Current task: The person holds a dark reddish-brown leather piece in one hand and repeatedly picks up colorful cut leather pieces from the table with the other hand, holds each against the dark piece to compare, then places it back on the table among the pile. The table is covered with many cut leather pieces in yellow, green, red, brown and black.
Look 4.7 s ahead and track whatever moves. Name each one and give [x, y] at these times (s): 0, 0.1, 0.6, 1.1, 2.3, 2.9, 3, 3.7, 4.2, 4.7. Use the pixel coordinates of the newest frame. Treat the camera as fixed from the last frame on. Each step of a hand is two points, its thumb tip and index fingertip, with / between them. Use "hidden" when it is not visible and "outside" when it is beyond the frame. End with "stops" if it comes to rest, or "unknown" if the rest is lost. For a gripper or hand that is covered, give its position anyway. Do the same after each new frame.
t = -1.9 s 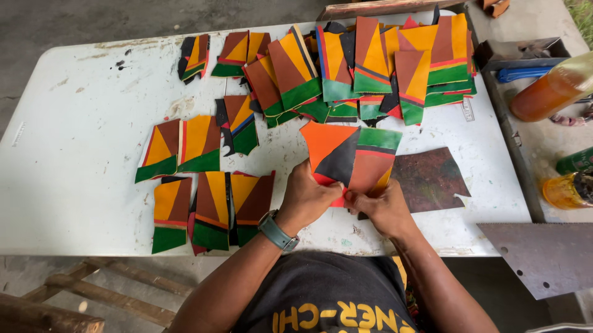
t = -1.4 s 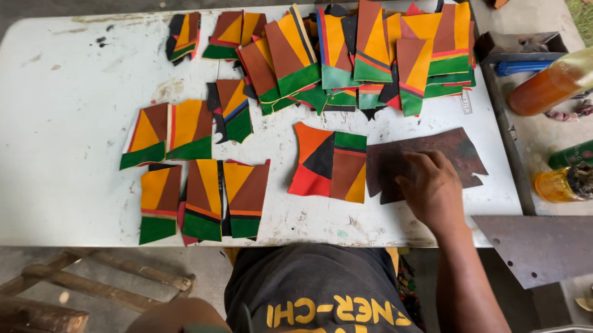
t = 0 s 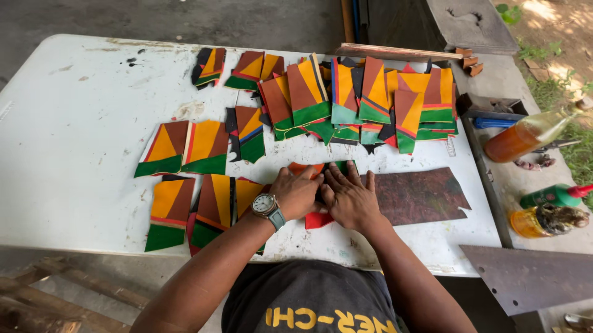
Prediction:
left hand: [321, 211]/[319, 181] [320, 210]/[320, 176] [324, 211]/[320, 176] [333, 208]/[330, 173] [331, 218]/[326, 203] [333, 221]/[323, 177] [334, 223]/[324, 177] [332, 224]/[315, 194] [334, 225]/[323, 175] [334, 225]/[324, 177]
right hand: [326, 191]/[329, 171] [332, 209]/[334, 187] [332, 198]/[334, 175] [341, 196]/[339, 171] [328, 195]/[327, 177] [338, 203]/[339, 170] [342, 206]/[343, 173] [329, 183]/[330, 155] [369, 242]/[368, 196] [351, 225]/[360, 183]

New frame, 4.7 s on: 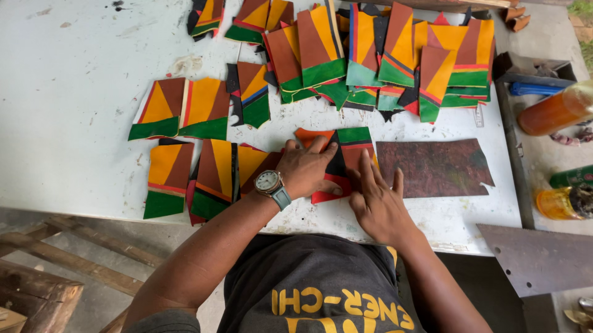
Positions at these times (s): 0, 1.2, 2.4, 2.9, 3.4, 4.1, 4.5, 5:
dark reddish-brown leather template: [433, 168] [433, 168] [433, 168] [433, 168] [426, 166] [421, 177] [385, 181] [370, 169]
orange, black, red, green and brown patchwork leather panel: [337, 164] [337, 164] [337, 164] [337, 164] [343, 163] [348, 161] [360, 157] [353, 153]
left hand: [341, 196]/[332, 145] [335, 195]/[333, 149] [327, 192]/[328, 138] [327, 192]/[319, 128] [315, 164]/[305, 135] [306, 141]/[302, 133] [319, 147]/[323, 139] [316, 146]/[320, 137]
right hand: [360, 197]/[371, 153] [353, 195]/[360, 146] [337, 181]/[337, 152] [334, 171]/[335, 143] [411, 168]/[424, 156] [411, 159]/[429, 143] [367, 170]/[374, 144] [359, 159]/[378, 124]

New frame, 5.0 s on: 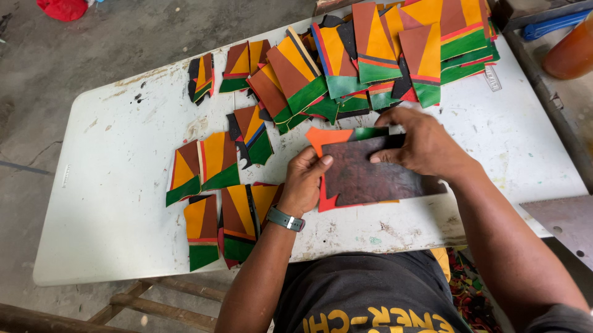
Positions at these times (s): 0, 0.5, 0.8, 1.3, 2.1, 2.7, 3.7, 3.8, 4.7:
dark reddish-brown leather template: [382, 172] [376, 145] [385, 144] [376, 147] [381, 134] [397, 149] [350, 128] [352, 126] [335, 167]
orange, black, red, green and brown patchwork leather panel: [352, 166] [345, 143] [342, 147] [340, 147] [355, 144] [350, 140] [318, 134] [318, 134] [314, 144]
left hand: [331, 160]/[333, 150] [316, 138]/[313, 144] [317, 138]/[310, 154] [309, 140]/[313, 142] [316, 137]/[323, 131] [322, 140]/[328, 139] [296, 132]/[300, 128] [294, 134]/[297, 127] [285, 142]/[292, 136]
right hand: [376, 161]/[384, 121] [418, 147]/[425, 120] [422, 153]/[428, 134] [422, 149]/[431, 133] [407, 151]/[409, 142] [406, 169]/[409, 148] [430, 291]/[405, 272] [417, 300]/[382, 276] [386, 194]/[398, 185]

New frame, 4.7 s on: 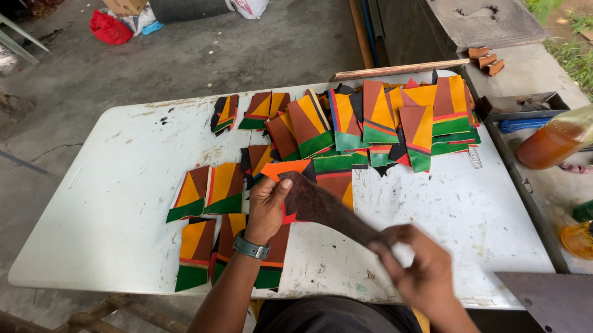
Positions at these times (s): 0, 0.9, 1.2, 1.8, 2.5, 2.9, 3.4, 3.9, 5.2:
dark reddish-brown leather template: [332, 211] [381, 212] [383, 212] [385, 214] [389, 211] [387, 212] [386, 210] [398, 206] [422, 221]
orange, black, red, green and brown patchwork leather panel: [315, 188] [350, 207] [354, 211] [356, 210] [358, 210] [357, 211] [357, 210] [356, 213] [184, 139]
left hand: [289, 182]/[296, 177] [331, 196]/[336, 185] [330, 195]/[337, 188] [330, 192]/[339, 188] [334, 193]/[341, 188] [335, 198]/[342, 190] [334, 196]/[341, 188] [334, 194]/[341, 189] [175, 152]/[157, 139]
right hand: [375, 245]/[386, 238] [424, 208]/[431, 196] [423, 208]/[433, 195] [426, 209]/[436, 201] [429, 205]/[440, 195] [428, 207]/[438, 197] [426, 206]/[436, 195] [444, 203]/[456, 189] [415, 278]/[401, 254]

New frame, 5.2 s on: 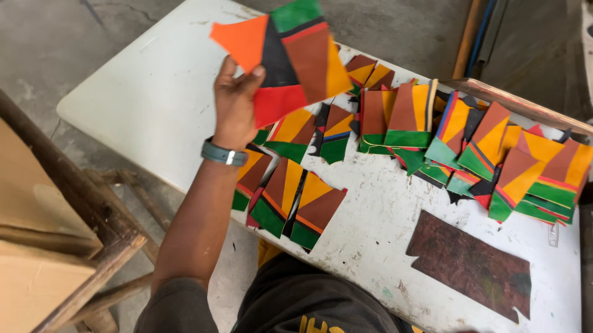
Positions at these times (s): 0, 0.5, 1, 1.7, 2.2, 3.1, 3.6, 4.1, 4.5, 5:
dark reddish-brown leather template: [473, 264] [473, 264] [473, 264] [473, 264] [473, 264] [473, 264] [473, 264] [473, 264] [473, 264] [452, 267]
orange, black, red, green and brown patchwork leather panel: [283, 63] [246, 31] [236, 88] stops
yellow, brown and green leather piece with orange stripe: [314, 210] [314, 210] [314, 210] [314, 210] [306, 223] [383, 242] [429, 236] [518, 225] [506, 257] [484, 238]
black and red leather piece: hidden hidden hidden hidden hidden [342, 223] [396, 239] [369, 219] [356, 206] [346, 211]
left hand: [265, 71]/[255, 48] [229, 45]/[223, 18] [233, 99]/[216, 85] [274, 186]/[270, 163] [281, 198]/[281, 179] [281, 202]/[272, 173] [396, 235]/[409, 211] [367, 205]/[357, 202] [356, 197]/[359, 194] [342, 197]/[347, 202]
right hand: [417, 306]/[414, 279] [389, 272]/[401, 235] [400, 272]/[414, 241] [405, 242]/[417, 223] [316, 207]/[327, 190] [373, 232]/[380, 222] [407, 225]/[407, 219] [526, 242]/[538, 260] [480, 262]/[522, 251] [411, 276]/[438, 232]

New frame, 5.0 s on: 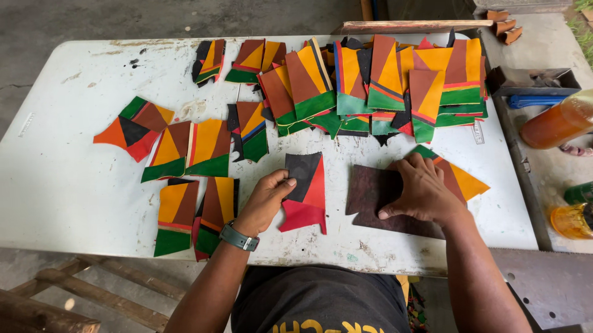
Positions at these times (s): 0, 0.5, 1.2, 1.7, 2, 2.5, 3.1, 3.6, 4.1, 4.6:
dark reddish-brown leather template: [406, 202] [365, 196] [358, 196] [357, 193] [357, 193] [302, 171] [311, 162] [365, 176] [370, 169] [374, 174]
yellow, brown and green leather piece with orange stripe: [452, 176] [452, 176] [452, 176] [452, 176] [452, 176] [409, 162] [400, 175] [397, 186] [394, 198] [391, 209]
black and red leather piece: [304, 192] [313, 198] [317, 196] [317, 195] [317, 194] [260, 176] [270, 168] [307, 177] [317, 172] [319, 175]
left hand: [294, 182]/[301, 184] [307, 181]/[312, 174] [310, 181]/[318, 177] [306, 178]/[312, 182] [323, 190]/[325, 184] [263, 169]/[249, 177] [268, 162]/[267, 163] [306, 167]/[312, 161] [317, 163]/[320, 160] [319, 167]/[321, 163]
right hand: [385, 222]/[393, 172] [364, 182]/[365, 169] [347, 182]/[355, 152] [346, 182]/[349, 145] [346, 181]/[349, 146] [411, 153]/[410, 132] [399, 199]/[404, 167] [418, 172]/[410, 155] [417, 170]/[387, 164] [431, 170]/[395, 159]

